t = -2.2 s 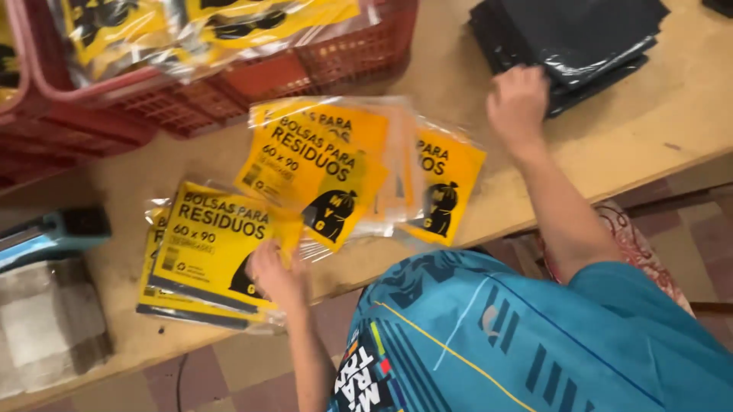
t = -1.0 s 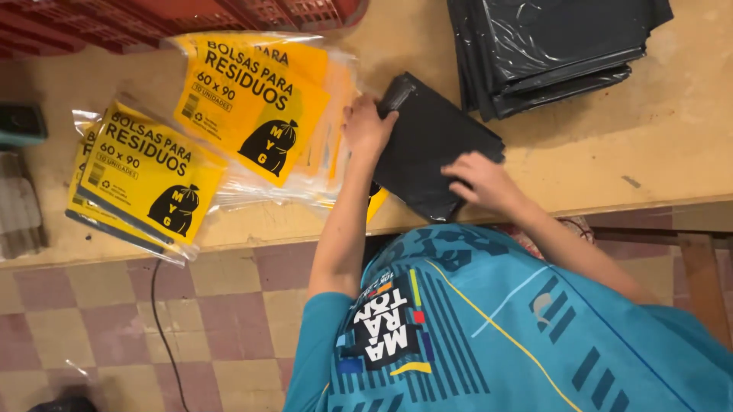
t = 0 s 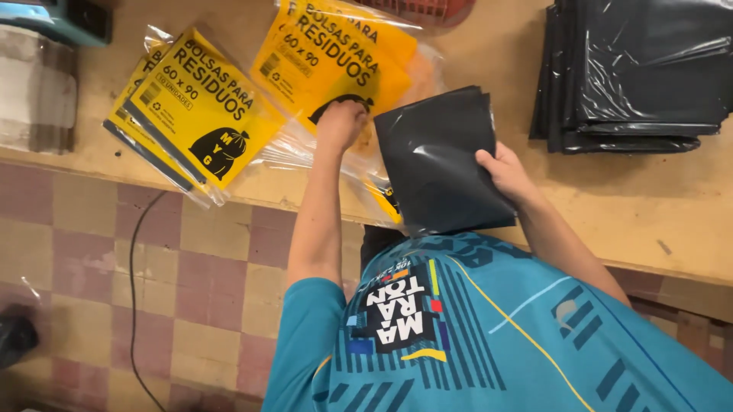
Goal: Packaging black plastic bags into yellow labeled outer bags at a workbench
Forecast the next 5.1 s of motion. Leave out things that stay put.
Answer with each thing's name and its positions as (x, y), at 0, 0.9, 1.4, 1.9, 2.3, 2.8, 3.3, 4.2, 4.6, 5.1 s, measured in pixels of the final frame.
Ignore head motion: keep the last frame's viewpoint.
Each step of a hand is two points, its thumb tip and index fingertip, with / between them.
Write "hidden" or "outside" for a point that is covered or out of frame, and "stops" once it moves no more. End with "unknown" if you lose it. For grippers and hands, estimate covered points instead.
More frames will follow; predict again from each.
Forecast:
folded black plastic bags: (444, 162) (396, 182) hidden hidden hidden hidden hidden hidden hidden hidden
yellow labeled outer bag: (326, 66) (350, 77) (387, 170) (291, 112) (205, 110) (210, 125) stops
folded black plastic bags: (653, 63) (653, 63) (653, 63) (653, 63) (655, 76) (632, 89) (485, 125) (482, 161) (473, 162) (476, 156)
left hand: (365, 115)/(362, 117) (341, 154)/(334, 138) (365, 256)/(366, 246) (238, 137)/(240, 123) (221, 149)/(220, 145) (334, 161)/(327, 146) (442, 180)/(434, 148) (459, 102)/(465, 103) (383, 111)/(370, 97) (385, 121)/(385, 125)
right hand: (480, 148)/(482, 150) (419, 103)/(422, 98) (451, 219)/(463, 223) (516, 109)/(525, 94) (585, 121)/(590, 106) (553, 123)/(549, 101) (475, 201)/(477, 171) (523, 138)/(521, 136) (502, 154)/(509, 151) (518, 155)/(517, 142)

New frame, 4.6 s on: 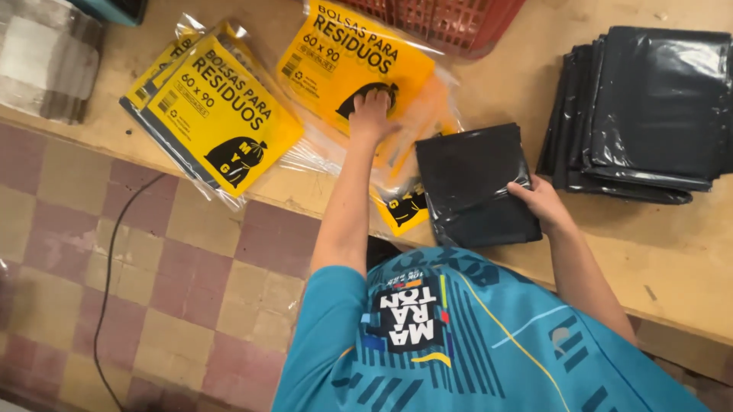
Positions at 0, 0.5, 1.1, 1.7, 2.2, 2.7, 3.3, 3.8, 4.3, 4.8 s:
folded black plastic bags: (478, 185) (483, 180) (415, 192) (396, 186) hidden hidden hidden hidden hidden hidden
yellow labeled outer bag: (355, 71) (364, 82) (366, 88) (372, 99) (399, 161) (206, 76) (212, 102) stops
folded black plastic bags: (662, 103) (662, 103) (662, 103) (662, 103) (662, 103) (665, 118) (667, 125) (503, 148) (501, 172) (486, 185)
left hand: (397, 125)/(385, 110) (398, 135)/(396, 138) (401, 133)/(398, 127) (341, 182)/(339, 170) (396, 230)/(380, 186) (191, 117)/(193, 91) (285, 142)/(266, 124) (440, 201)/(449, 171) (486, 131)/(476, 115) (394, 150)/(390, 135)
right hand: (505, 182)/(511, 180) (520, 185)/(520, 172) (436, 184)/(430, 169) (438, 144)/(440, 148) (419, 206)/(414, 210) (582, 154)/(606, 137) (602, 150)/(603, 136) (467, 236)/(466, 207) (510, 201)/(531, 171) (520, 184)/(525, 183)

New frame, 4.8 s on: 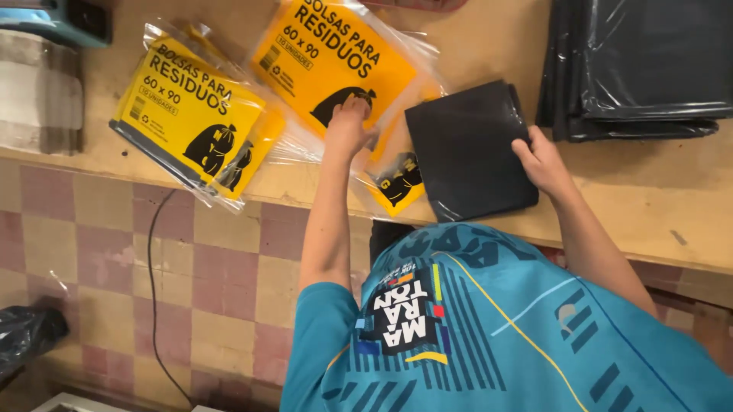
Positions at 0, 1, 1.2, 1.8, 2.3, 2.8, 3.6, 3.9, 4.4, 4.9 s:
folded black plastic bags: (470, 151) (435, 138) (448, 134) (437, 150) (410, 160) (399, 157) hidden hidden hidden hidden
yellow labeled outer bag: (334, 66) (324, 66) (330, 66) (335, 70) (336, 68) (331, 75) (297, 107) (230, 94) (179, 103) (187, 102)
folded black plastic bags: (659, 55) (659, 55) (659, 55) (659, 55) (659, 55) (659, 55) (659, 55) (659, 55) (654, 75) (494, 105)
left hand: (375, 128)/(367, 114) (380, 120)/(362, 103) (364, 108)/(361, 108) (387, 106)/(378, 96) (377, 124)/(379, 113) (337, 164)/(330, 147) (321, 189)/(291, 137) (152, 138)/(149, 113) (222, 141)/(220, 126) (433, 182)/(445, 161)
right hand: (512, 142)/(518, 139) (473, 128)/(468, 118) (488, 125)/(479, 112) (469, 137)/(462, 124) (430, 91)/(444, 82) (417, 75)/(423, 84) (340, 138)/(333, 157) (381, 89)/(382, 81) (593, 100)/(599, 89) (447, 200)/(449, 173)

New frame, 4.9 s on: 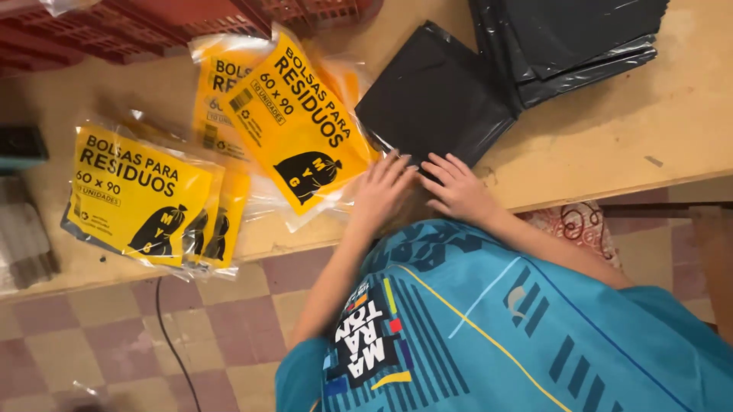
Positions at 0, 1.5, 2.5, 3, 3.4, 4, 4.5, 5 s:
folded black plastic bags: (435, 101) (408, 109) (435, 108) (427, 160) (427, 159) (435, 151) (430, 146) (422, 145)
yellow labeled outer bag: (298, 124) (298, 124) (298, 124) (272, 108) (281, 109) stops
left hand: (406, 186)/(410, 164) (380, 179)/(365, 159) (368, 170)/(367, 167) (328, 145)/(321, 141) (336, 136)/(334, 138) (338, 128)/(339, 126) stops
right hand: (424, 201)/(416, 175) (434, 100)/(437, 103) (466, 101)/(467, 95) (455, 147)/(461, 150) (453, 147)/(460, 151) (462, 139)/(466, 144) (459, 134)/(465, 140) (450, 133)/(455, 137)

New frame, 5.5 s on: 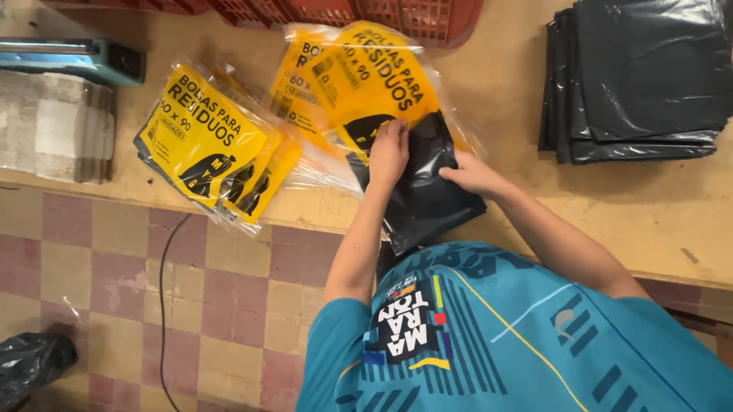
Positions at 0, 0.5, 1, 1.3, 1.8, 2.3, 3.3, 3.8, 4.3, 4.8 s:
folded black plastic bags: (426, 183) (418, 183) (399, 195) (384, 209) hidden hidden hidden hidden hidden hidden
yellow labeled outer bag: (372, 89) (352, 91) (353, 89) (365, 122) (258, 142) (130, 136) (148, 154) (115, 183) (158, 153) (232, 156)
left hand: (404, 133)/(403, 127) (393, 121)/(390, 115) (363, 151)/(364, 136) (326, 207)/(328, 191) (251, 214)/(274, 226) (204, 181)/(217, 175) (183, 199)/(189, 197) (170, 144)/(191, 124) (196, 170)/(211, 171) (220, 173)/(212, 168)
right hand: (439, 167)/(435, 163) (430, 130)/(435, 125) (426, 125)/(427, 134) (433, 195)/(442, 203) (322, 157)/(320, 177) (109, 100)/(128, 118) (191, 120)/(204, 127) (40, 167)/(90, 158) (111, 81)/(129, 87) (277, 105)/(281, 99)

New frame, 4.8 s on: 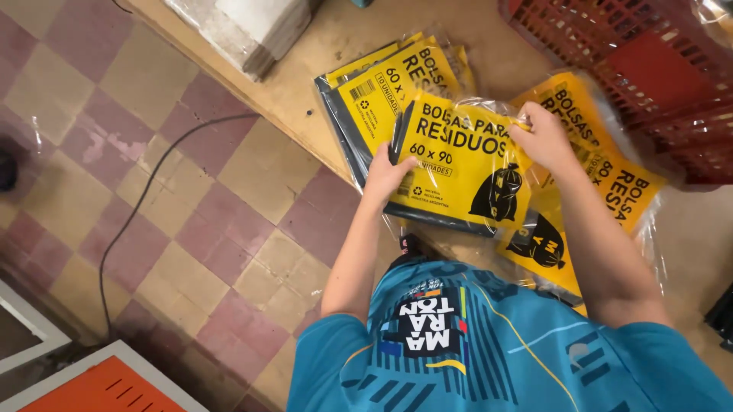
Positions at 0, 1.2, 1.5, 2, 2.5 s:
yellow labeled outer bag: (464, 164) (412, 138) (430, 165) (423, 153) (430, 134)
left hand: (423, 163)/(404, 146) (384, 99)/(384, 76) (394, 120)/(407, 100) (414, 112)/(406, 95) (416, 72)/(425, 59)
right hand: (512, 130)/(521, 127) (456, 163)/(479, 157) (455, 160)/(480, 136) (463, 157)/(471, 144) (463, 142)/(477, 129)

